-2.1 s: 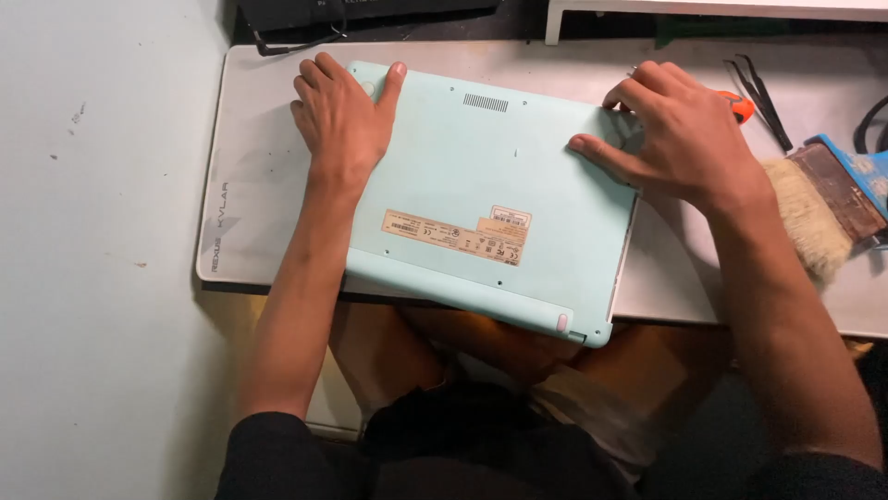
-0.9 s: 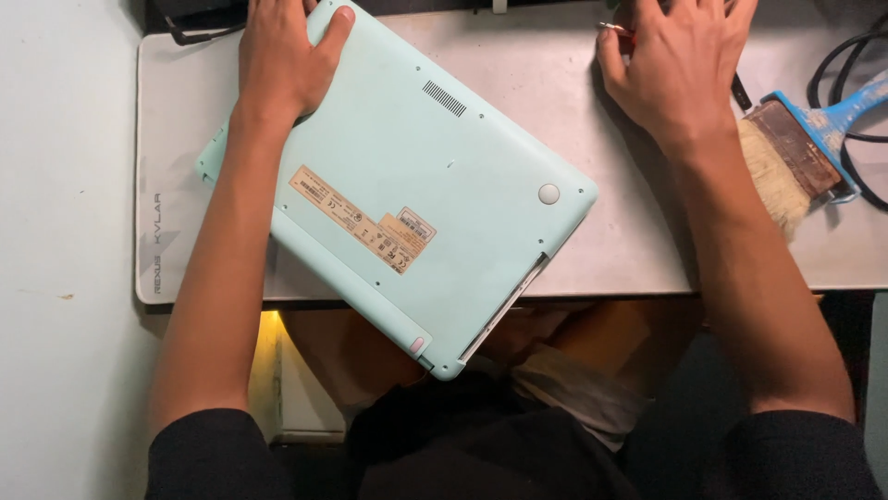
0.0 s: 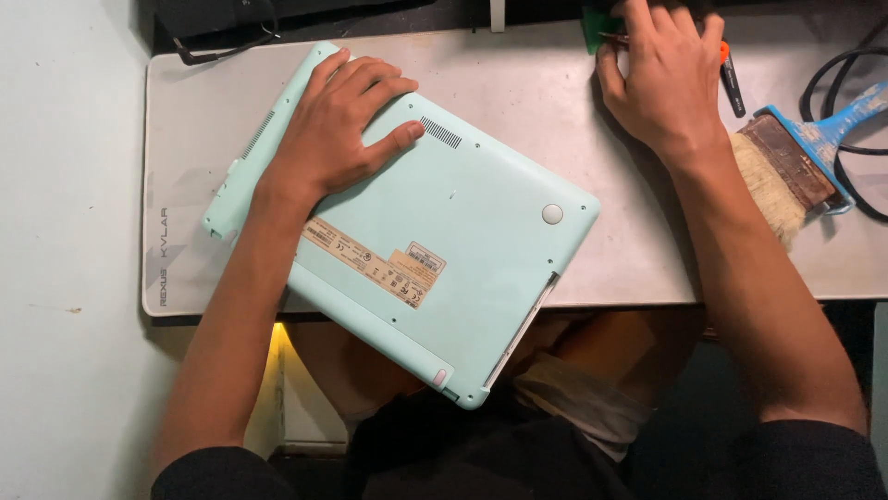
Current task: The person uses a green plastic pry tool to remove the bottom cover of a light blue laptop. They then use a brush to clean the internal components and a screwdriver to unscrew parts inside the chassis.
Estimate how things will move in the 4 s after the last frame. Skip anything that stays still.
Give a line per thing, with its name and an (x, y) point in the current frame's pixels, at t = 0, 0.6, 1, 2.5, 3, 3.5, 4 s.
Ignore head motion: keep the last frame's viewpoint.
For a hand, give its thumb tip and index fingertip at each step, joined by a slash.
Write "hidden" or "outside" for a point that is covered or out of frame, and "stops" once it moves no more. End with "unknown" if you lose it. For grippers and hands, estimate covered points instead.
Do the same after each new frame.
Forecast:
light blue laptop: (402, 222) (362, 197) (356, 193) (361, 197) (367, 200) (374, 195) (455, 204)
green plastic pry tool: (605, 31) (542, 78) (569, 96) (574, 140) (568, 116) (556, 114) (557, 133)
left hand: (421, 127)/(414, 89) (333, 81)/(340, 74) (354, 82)/(331, 81) (426, 99)/(417, 102) (279, 136)/(248, 77) (233, 221)/(164, 180) (242, 258)/(252, 250)
right hand: (612, 48)/(622, 6) (570, 58)/(571, 62) (562, 84)/(550, 71) (562, 155)/(562, 127) (572, 114)/(567, 95) (582, 95)/(582, 81) (585, 87)/(603, 68)

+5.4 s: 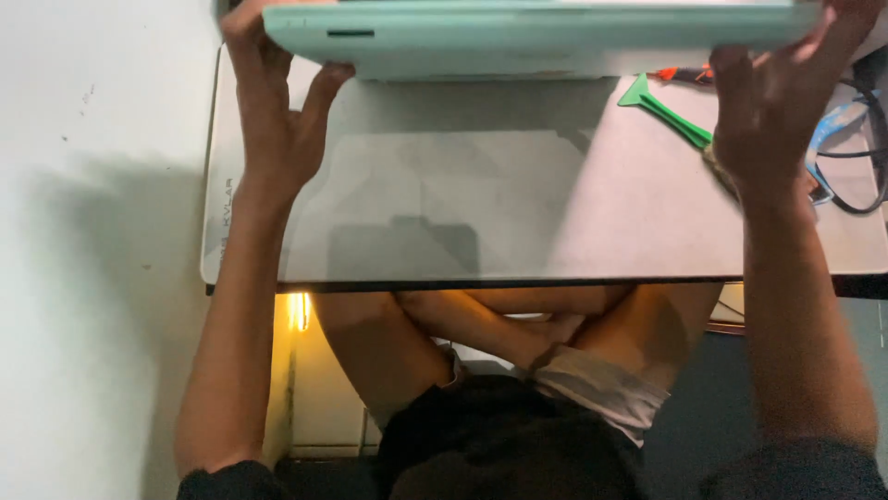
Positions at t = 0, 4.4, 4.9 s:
light blue laptop: (541, 35) (480, 154) (480, 154)
green plastic pry tool: (673, 118) (622, 118) (639, 79)
left hand: (343, 60)/(286, 16) (608, 458)/(667, 443) (375, 170)/(320, 116)

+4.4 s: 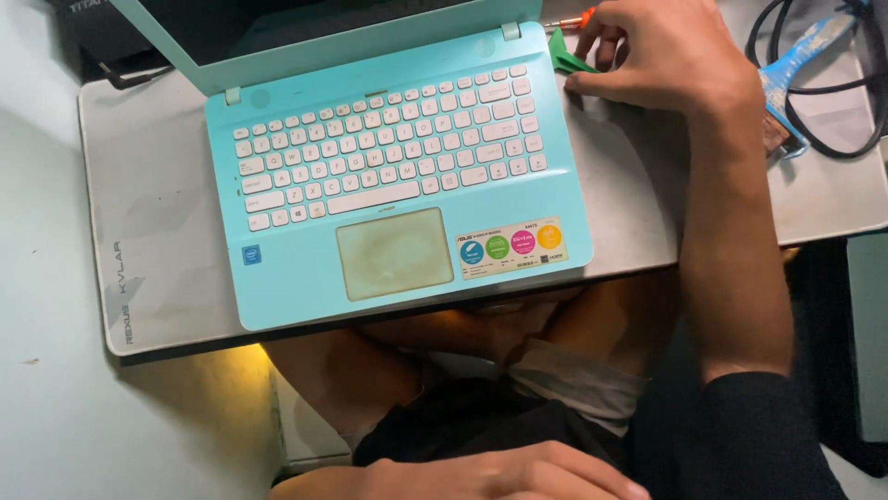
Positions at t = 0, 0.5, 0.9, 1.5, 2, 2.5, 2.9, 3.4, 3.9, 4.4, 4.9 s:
green plastic pry tool: (576, 62) (585, 11) (572, 44) (593, 46) (611, 131) (598, 163) (591, 165) (594, 149) stops
left hand: outside (294, 188)/(221, 139) (270, 216)/(231, 166) (257, 211)/(239, 178) (585, 97)/(561, 100) (592, 100)/(558, 102) (587, 106)/(555, 105) (589, 58)/(563, 91) (557, 70)/(544, 63) (575, 77)/(549, 79) (580, 89)/(550, 91)
right hand: (576, 84)/(598, 61) (612, 17)/(618, 36) (584, 28)/(574, 27) (601, 39)/(583, 33) (598, 134)/(620, 135) (586, 166)/(614, 161) (579, 171)/(588, 167) (584, 155)/(588, 152) (584, 157)/(587, 159) (589, 169)/(588, 159) (582, 162)/(581, 152)

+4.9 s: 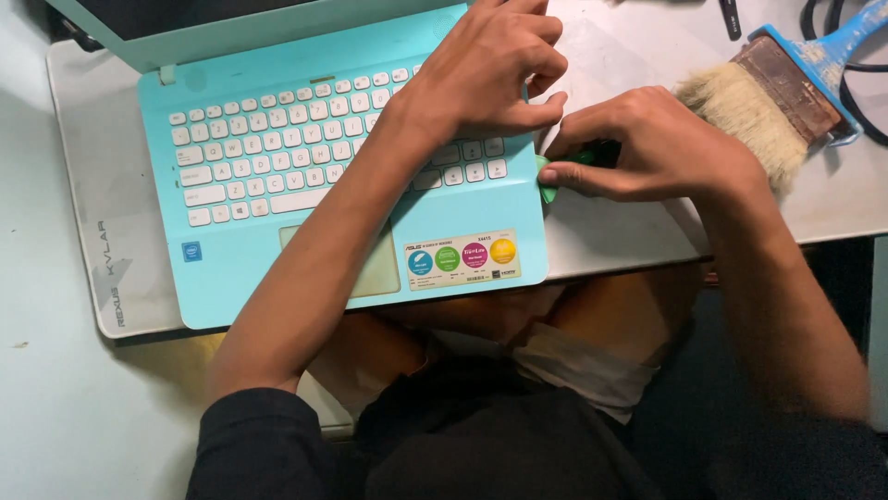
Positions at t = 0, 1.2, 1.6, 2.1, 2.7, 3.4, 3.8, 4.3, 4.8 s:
green plastic pry tool: (566, 165) (586, 152) (602, 137) (590, 143) (587, 142) (589, 139) (591, 158) (555, 177) (552, 187)
left hand: (554, 94)/(521, 95) (562, 95)/(519, 112) (573, 91)/(522, 113) (572, 91)/(521, 112) (563, 102)/(513, 111) (554, 97)/(515, 111) (553, 94)/(519, 106) stops
right hand: (548, 179)/(549, 166) (545, 179)/(541, 161) (563, 168)/(551, 147) (561, 170)/(567, 152) (554, 175)/(547, 149) (554, 170)/(557, 144) (556, 178)/(567, 175) (539, 172)/(563, 164) (544, 164)/(575, 166)

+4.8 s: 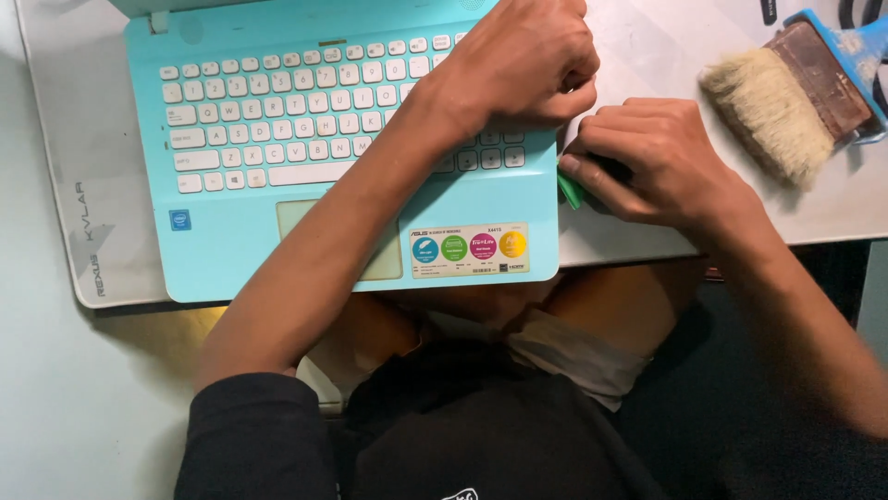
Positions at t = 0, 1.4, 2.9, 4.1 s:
light blue laptop: (343, 128) (364, 119) (371, 130) (338, 144)
green plastic pry tool: (576, 185) (679, 102) stops
left hand: (571, 83)/(545, 93) (142, 18)/(137, 16) (139, 55)/(142, 30) (185, 202)/(154, 160)
right hand: (562, 158)/(593, 162) outside outside (499, 120)/(537, 67)

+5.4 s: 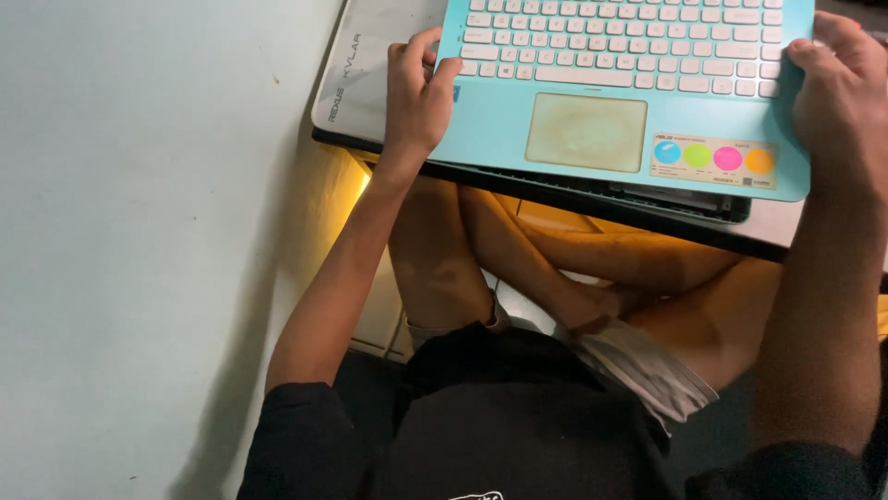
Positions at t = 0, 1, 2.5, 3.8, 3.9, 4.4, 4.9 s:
left hand: (451, 60)/(449, 33) (466, 90)/(487, 77) (471, 40)/(471, 27) (493, 26)/(474, 1) (496, 21)/outside (487, 26)/(470, 5) (486, 24)/(474, 3)
right hand: (798, 41)/(782, 15) (777, 77)/(776, 39) (599, 110)/(600, 78) (560, 101)/(559, 89) (559, 92)/(559, 89) (477, 118)/(477, 102) (467, 110)/(478, 100)

